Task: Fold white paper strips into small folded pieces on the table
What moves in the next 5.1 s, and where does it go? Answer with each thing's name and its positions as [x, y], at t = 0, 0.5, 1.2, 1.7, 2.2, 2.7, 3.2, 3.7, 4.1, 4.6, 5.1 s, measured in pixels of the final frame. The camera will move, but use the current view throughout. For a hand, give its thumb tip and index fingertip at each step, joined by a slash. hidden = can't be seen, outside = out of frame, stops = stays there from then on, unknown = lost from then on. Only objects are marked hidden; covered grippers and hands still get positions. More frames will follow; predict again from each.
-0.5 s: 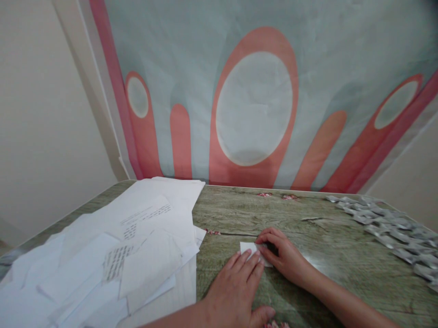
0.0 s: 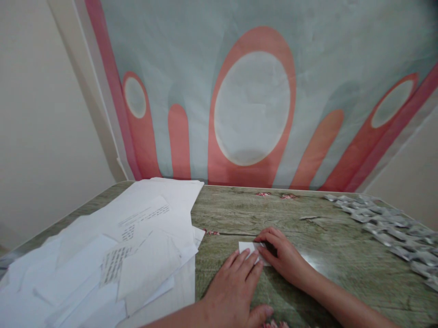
small folded white paper: [253, 251] [254, 252] [252, 251] [253, 252] [253, 254] [253, 253] [248, 240] stops
right hand: [261, 248]/[256, 245] [261, 248]/[258, 246] [260, 249]/[249, 246] [261, 251]/[249, 248] [261, 250]/[250, 247] [262, 250]/[251, 249] [261, 257]/[248, 249] [260, 260]/[248, 252] [268, 256]/[262, 256] [265, 255]/[257, 252] [264, 251]/[258, 250]

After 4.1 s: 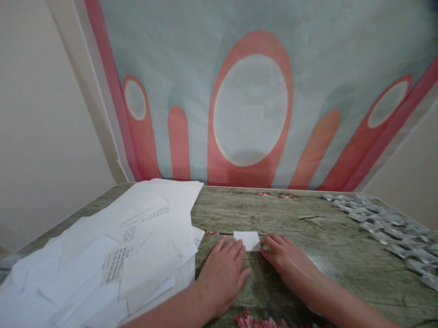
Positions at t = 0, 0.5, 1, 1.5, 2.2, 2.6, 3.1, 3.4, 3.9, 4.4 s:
left hand: [252, 270]/[250, 250] [252, 272]/[253, 252] [254, 274]/[254, 252] [255, 277]/[254, 251] [256, 283]/[256, 256] [257, 289]/[256, 255] [259, 292]/[253, 251] [259, 291]/[253, 251] unknown
right hand: [267, 255]/[262, 256] [264, 254]/[256, 251] [263, 250]/[257, 249] [261, 259]/[254, 259] [261, 257]/[254, 255] [261, 263]/[254, 256] [262, 262]/[254, 261] [261, 259]/[253, 258] [258, 247]/[260, 252] [258, 243]/[260, 247]

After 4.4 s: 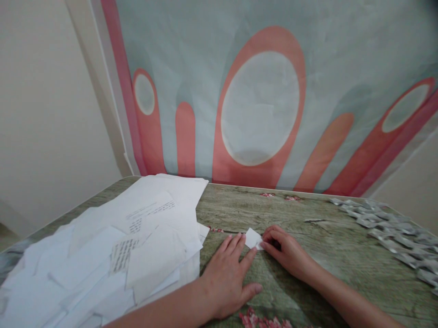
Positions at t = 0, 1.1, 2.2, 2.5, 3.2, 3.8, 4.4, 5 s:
right hand: [263, 242]/[264, 247] [263, 243]/[264, 246] [268, 250]/[260, 250] [270, 256]/[259, 252] [269, 258]/[257, 250] [270, 263]/[254, 249] [275, 262]/[255, 250] [275, 262]/[255, 249]

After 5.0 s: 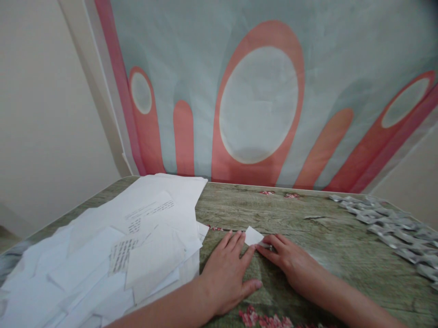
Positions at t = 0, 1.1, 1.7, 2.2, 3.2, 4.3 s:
left hand: [266, 284]/[258, 246] [262, 279]/[259, 250] [263, 277]/[259, 249] [264, 277]/[259, 250] [249, 258]/[252, 257] [252, 263]/[257, 263]
right hand: [274, 260]/[254, 247] [277, 256]/[256, 245] [284, 256]/[262, 247] [276, 254]/[263, 245] [269, 259]/[254, 246] [278, 264]/[255, 252]

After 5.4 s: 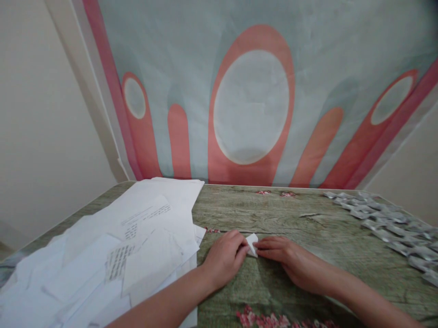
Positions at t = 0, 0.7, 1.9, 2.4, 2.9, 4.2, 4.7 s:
left hand: [247, 248]/[247, 251] [246, 245]/[247, 246] [248, 247]/[249, 243] [248, 248]/[249, 243] [249, 264]/[253, 250] [243, 251]/[242, 242] [240, 250]/[237, 243]
right hand: [281, 261]/[251, 253] [284, 269]/[251, 257] [281, 270]/[249, 257] [276, 269]/[249, 255] [273, 271]/[249, 254] [266, 269]/[248, 254] [259, 275]/[243, 258]

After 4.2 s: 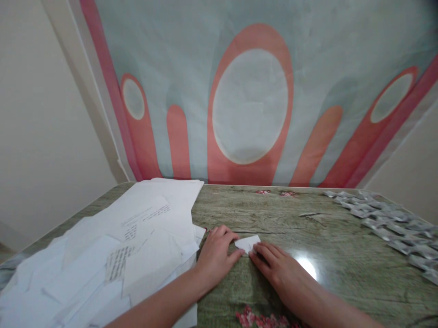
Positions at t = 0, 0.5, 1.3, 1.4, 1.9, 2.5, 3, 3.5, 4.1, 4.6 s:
left hand: [242, 252]/[242, 242] [240, 250]/[236, 243] [240, 251]/[237, 242] [241, 251]/[237, 242] [242, 251]/[239, 241] [243, 250]/[240, 240] [244, 251]/[243, 246] [245, 250]/[244, 250] [249, 268]/[246, 250] [246, 266]/[241, 252]
right hand: [266, 269]/[248, 254] [259, 275]/[243, 258] [255, 255]/[247, 252] [254, 253]/[248, 248] [253, 252]/[252, 244] [253, 251]/[254, 243] [252, 253]/[250, 249] [253, 252]/[246, 251] [257, 255]/[250, 250] [268, 254]/[258, 249]

